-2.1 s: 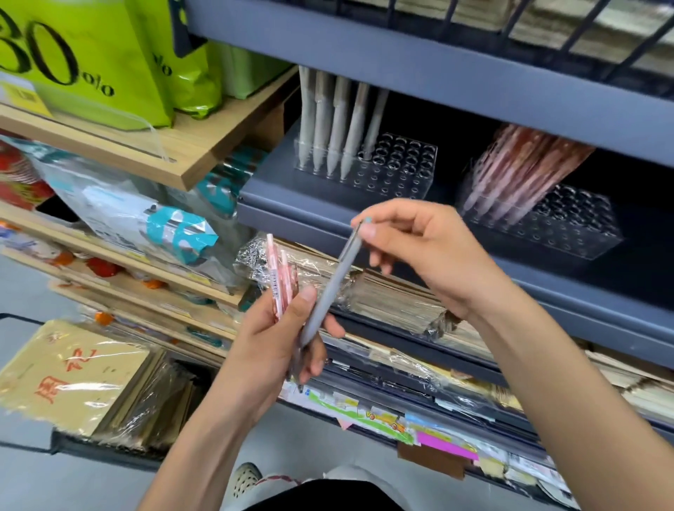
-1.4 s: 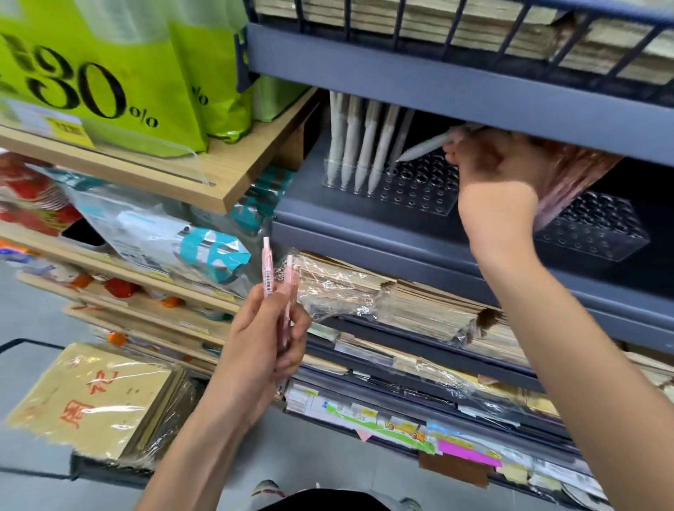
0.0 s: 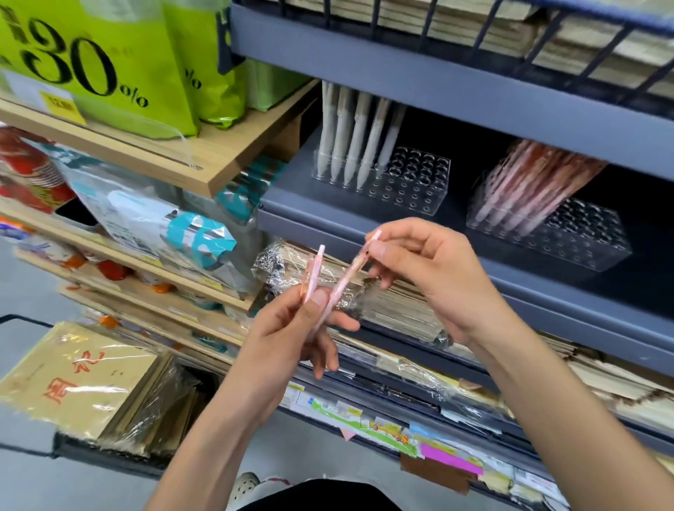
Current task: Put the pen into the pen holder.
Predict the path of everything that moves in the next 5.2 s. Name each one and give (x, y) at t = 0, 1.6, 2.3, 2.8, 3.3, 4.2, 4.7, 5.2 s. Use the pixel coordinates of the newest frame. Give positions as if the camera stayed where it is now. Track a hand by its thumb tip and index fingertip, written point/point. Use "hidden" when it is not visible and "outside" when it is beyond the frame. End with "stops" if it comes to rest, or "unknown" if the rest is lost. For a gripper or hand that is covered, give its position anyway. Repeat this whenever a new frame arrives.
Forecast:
pink patterned pen: (343, 282) hidden (563, 188) (604, 198) (604, 198) hidden hidden hidden
pink patterned pen: (312, 284) (477, 318) (472, 311) (518, 297) (657, 229) hidden hidden (587, 194)
left hand: (324, 293)/(341, 301) (504, 323)/(499, 320) (482, 324)/(498, 308) (516, 319)/(520, 303) (497, 274)/(488, 255) (501, 294)/(486, 253) (493, 300)/(492, 255) (488, 303)/(509, 282)

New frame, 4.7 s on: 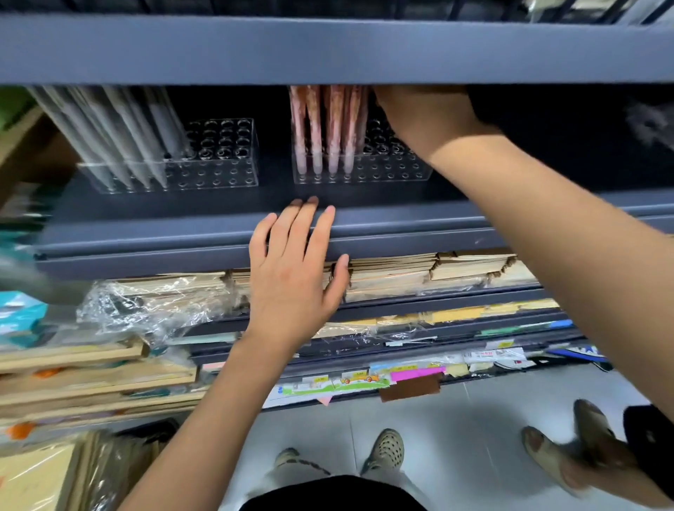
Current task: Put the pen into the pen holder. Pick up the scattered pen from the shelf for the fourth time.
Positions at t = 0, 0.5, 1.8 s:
left hand: (339, 247)/(323, 204) (315, 260)/(328, 230) (490, 388)/(498, 390)

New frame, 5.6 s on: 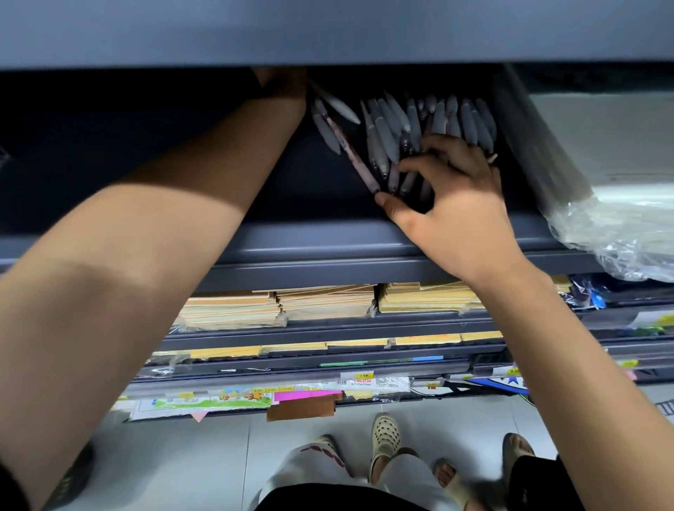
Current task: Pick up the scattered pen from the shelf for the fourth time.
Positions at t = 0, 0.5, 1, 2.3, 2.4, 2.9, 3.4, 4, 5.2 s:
bunch of gray and pink pens: hidden hidden (259, 115) hidden hidden (328, 147) (341, 139) (346, 140) (307, 129)
right hand: (381, 195)/(399, 177) (383, 195)/(407, 154) (341, 188)/(343, 139) (384, 111)/(378, 105) (416, 123)/(407, 118) (391, 144)/(387, 110) (394, 146)/(378, 126) (412, 135)/(415, 124) (413, 138)/(419, 130)

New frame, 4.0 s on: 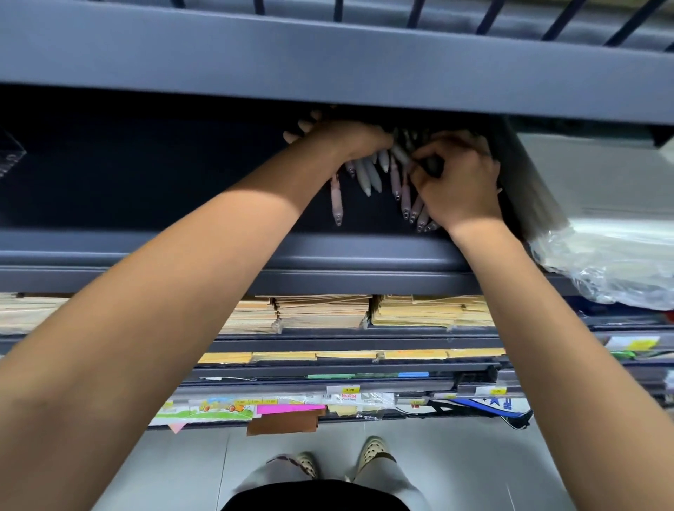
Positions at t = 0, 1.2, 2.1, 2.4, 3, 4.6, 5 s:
bunch of gray and pink pens: (350, 160) (316, 147) (246, 189) (258, 191) (270, 186) hidden hidden
gray pen: hidden hidden hidden hidden hidden (383, 162) (412, 160)
left hand: (390, 150)/(359, 160) (281, 166)/(327, 133) (211, 126)/(183, 123) (234, 142)/(222, 145) (223, 148)/(223, 156) unknown
right hand: (412, 160)/(415, 150) (412, 163)/(418, 156) (307, 181)/(317, 175) (303, 154)/(288, 159) (316, 154)/(295, 145) (368, 153)/(372, 153) (402, 159)/(410, 173)

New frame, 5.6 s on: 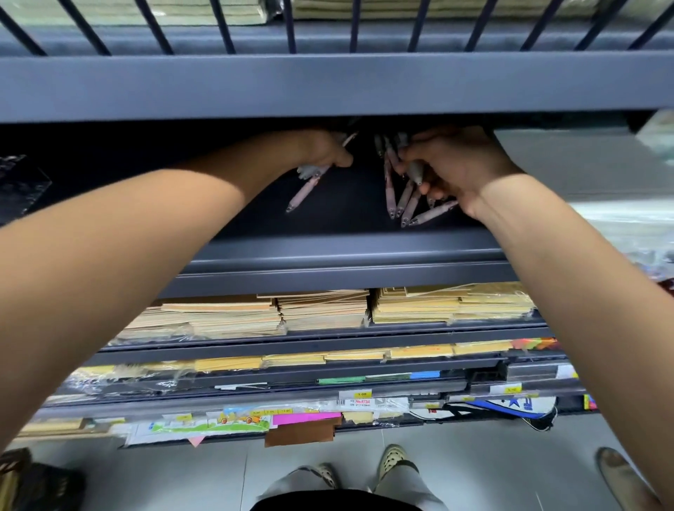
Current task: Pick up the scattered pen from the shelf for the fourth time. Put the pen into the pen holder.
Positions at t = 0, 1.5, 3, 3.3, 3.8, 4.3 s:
bunch of gray and pink pens: (318, 166) (295, 193) (266, 189) (233, 214) (52, 474) outside
gray pen: (412, 163) (336, 138) (383, 176) (366, 189) (202, 302) outside
left hand: (341, 167)/(322, 168) (269, 164)/(252, 157) (292, 203)/(266, 177) (272, 211)/(244, 207) (101, 424)/(84, 403) outside
right hand: (403, 157)/(404, 162) (337, 141)/(336, 141) (394, 203)/(377, 191) (381, 214)/(364, 208) (223, 310)/(208, 315) outside

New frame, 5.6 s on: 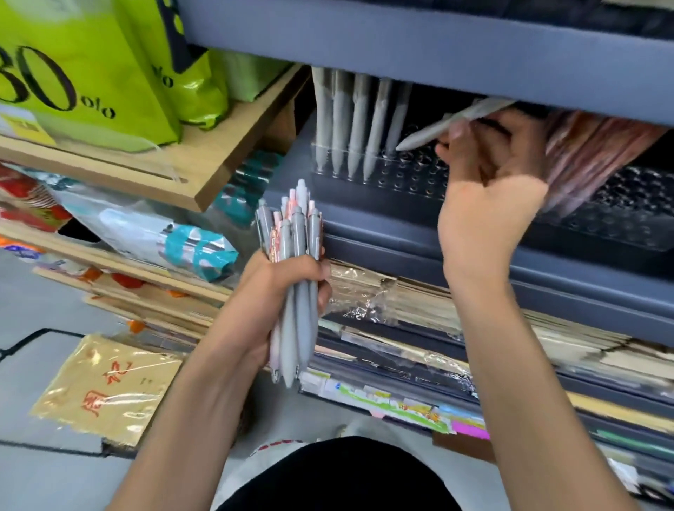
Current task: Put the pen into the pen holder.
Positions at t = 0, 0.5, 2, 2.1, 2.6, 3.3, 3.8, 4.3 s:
bunch of gray and pink pens: (292, 282) (259, 281) (258, 303) (266, 292) (337, 292) (341, 265) (332, 268) (334, 266)
gray pen: (455, 122) (407, 117) (397, 126) (397, 127) (395, 132) stops
gray pen: (315, 258) (284, 257) (285, 283) (293, 272) (364, 281) (437, 244) (422, 204) (440, 161)
left hand: (332, 277)/(327, 278) (298, 278)/(293, 269) (294, 305)/(297, 293) (303, 297)/(301, 283) (379, 304)/(377, 284) (373, 263)/(366, 250) (371, 250)/(371, 252) (368, 257)/(370, 258)
right hand: (460, 127)/(480, 117) (420, 104)/(430, 92) (403, 123)/(406, 120) (403, 124)/(410, 118) (373, 244)/(380, 231) (501, 195)/(506, 178) (494, 169)/(499, 154) (432, 169)/(436, 159)

